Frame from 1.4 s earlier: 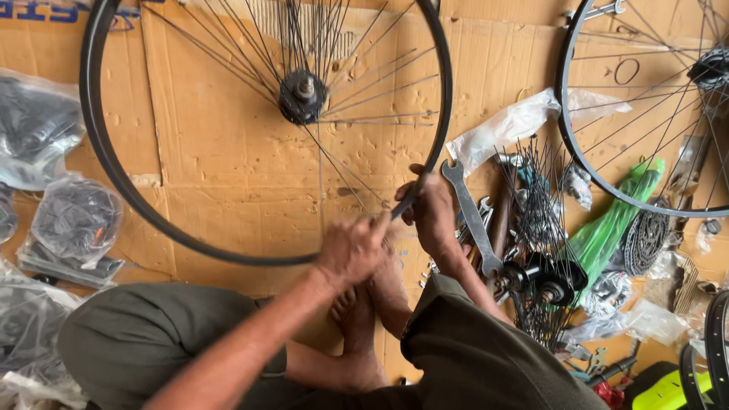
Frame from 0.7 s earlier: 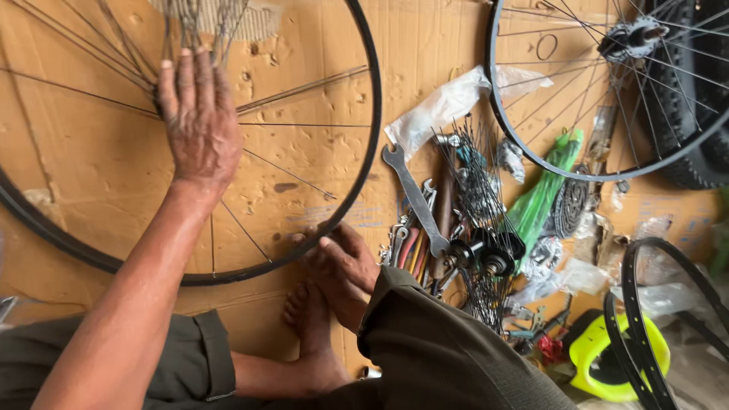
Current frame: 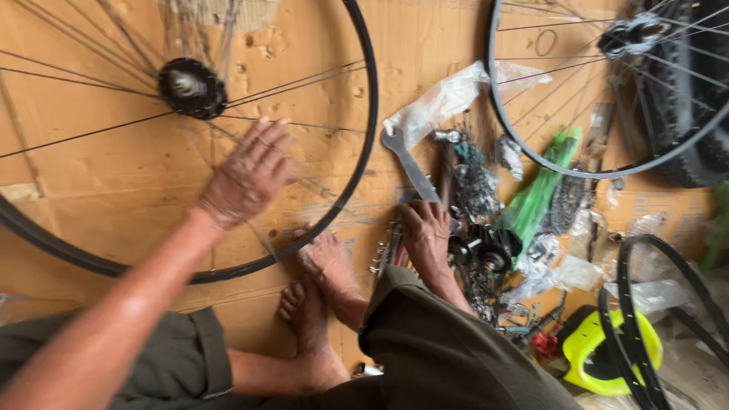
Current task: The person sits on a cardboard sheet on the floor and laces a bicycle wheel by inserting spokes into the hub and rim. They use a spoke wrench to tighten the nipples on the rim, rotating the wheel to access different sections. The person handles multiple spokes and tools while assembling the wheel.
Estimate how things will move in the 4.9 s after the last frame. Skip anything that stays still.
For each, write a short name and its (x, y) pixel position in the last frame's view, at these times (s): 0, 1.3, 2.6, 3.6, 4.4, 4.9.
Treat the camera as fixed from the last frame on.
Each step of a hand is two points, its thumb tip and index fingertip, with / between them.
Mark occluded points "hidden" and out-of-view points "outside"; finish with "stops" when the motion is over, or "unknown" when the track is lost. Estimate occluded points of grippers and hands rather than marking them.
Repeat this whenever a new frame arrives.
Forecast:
partly laced black bicycle wheel: (182, 85) (178, 81) (174, 94) (180, 83) (170, 94) (180, 95)
left hand: (278, 168)/(278, 162) (331, 189)/(313, 183) (317, 194)/(296, 185) (345, 206)/(331, 198) (311, 250)/(292, 247) (339, 190)/(324, 192)
right hand: (408, 216)/(406, 209) (348, 212)/(352, 209) (338, 222)/(346, 213) (358, 214)/(355, 205) (371, 221)/(371, 218) (344, 214)/(353, 209)

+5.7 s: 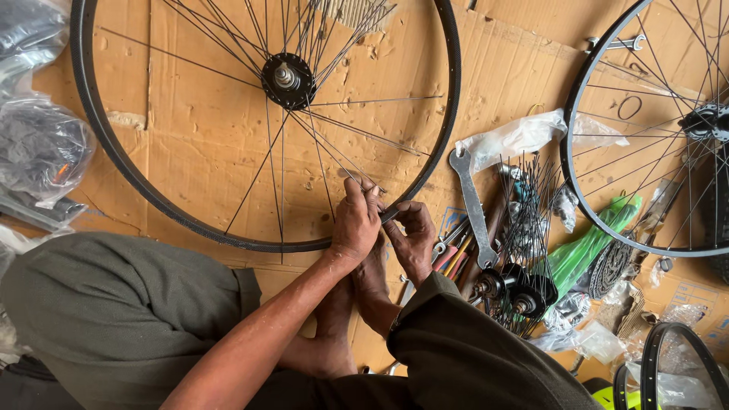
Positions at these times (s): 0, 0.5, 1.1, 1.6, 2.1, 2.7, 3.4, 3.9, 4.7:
partly laced black bicycle wheel: (278, 74) (279, 75) (286, 70) (288, 71) (291, 62) (303, 71) (296, 82) (277, 66) (284, 61)
left hand: (376, 187)/(366, 188) (373, 190)/(364, 190) (388, 196)/(378, 197) (393, 201)/(379, 200) (362, 225)/(350, 204) (339, 84)/(356, 47) (297, 12)/outside (328, 99)/(330, 90) (345, 113)/(341, 104)
right hand: (384, 220)/(397, 208) (388, 222)/(400, 213) (410, 221)/(401, 216) (409, 219)/(402, 211) (424, 196)/(406, 186) (390, 218)/(379, 219) (373, 225)/(365, 222) (373, 227)/(365, 229) (430, 240)/(432, 233)

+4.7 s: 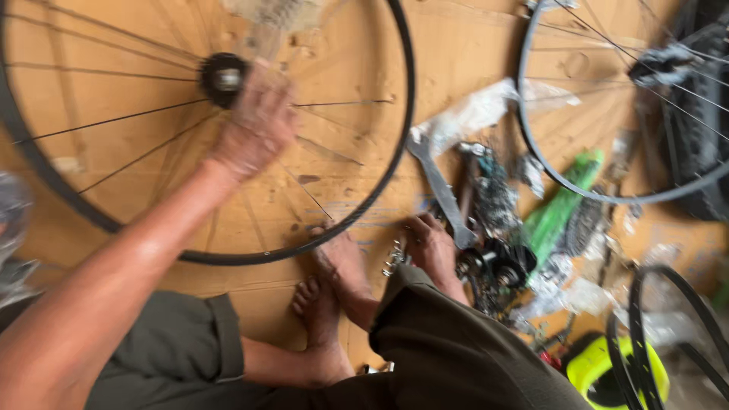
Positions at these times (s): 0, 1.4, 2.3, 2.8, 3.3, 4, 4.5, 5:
partly laced black bicycle wheel: (214, 80) (226, 66) (227, 69) (228, 68) (232, 77) stops
left hand: (289, 122)/(284, 113) (345, 197)/(327, 189) (350, 201)/(334, 188) (350, 200)/(333, 188) (348, 203)/(338, 202) (352, 202)/(339, 205) stops
right hand: (403, 232)/(404, 225) (358, 226)/(364, 225) (354, 229)/(364, 222) (358, 225)/(369, 220) (361, 228)/(360, 221) (365, 226)/(363, 220) (366, 223)/(361, 221) (367, 214)/(363, 210)

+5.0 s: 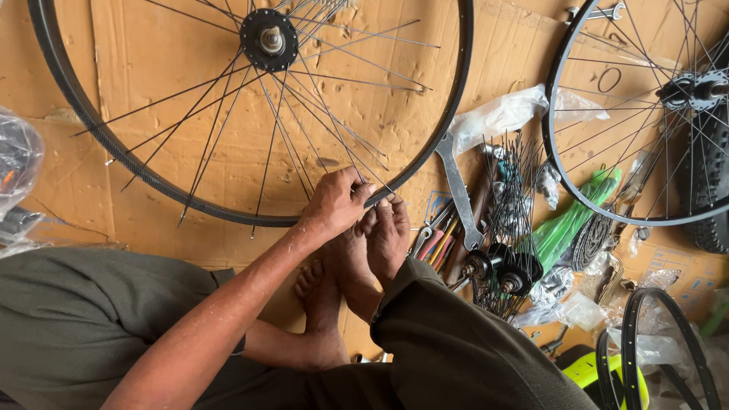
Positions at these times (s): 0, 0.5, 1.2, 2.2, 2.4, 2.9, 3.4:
partly laced black bicycle wheel: (262, 39) (265, 39) (252, 48) (250, 47) (251, 49) (250, 39) (246, 38)
left hand: (373, 186)/(359, 189) (376, 188)/(359, 192) (329, 229)/(324, 225) (365, 186)/(352, 175) (367, 189)/(354, 179) (364, 180)/(358, 180) (363, 186)/(353, 190)
right hand: (384, 203)/(379, 198) (393, 207)/(390, 201) (430, 221)/(432, 220) (371, 216)/(383, 210) (371, 215)/(384, 206) (375, 209)/(381, 205) (379, 201)/(375, 195)

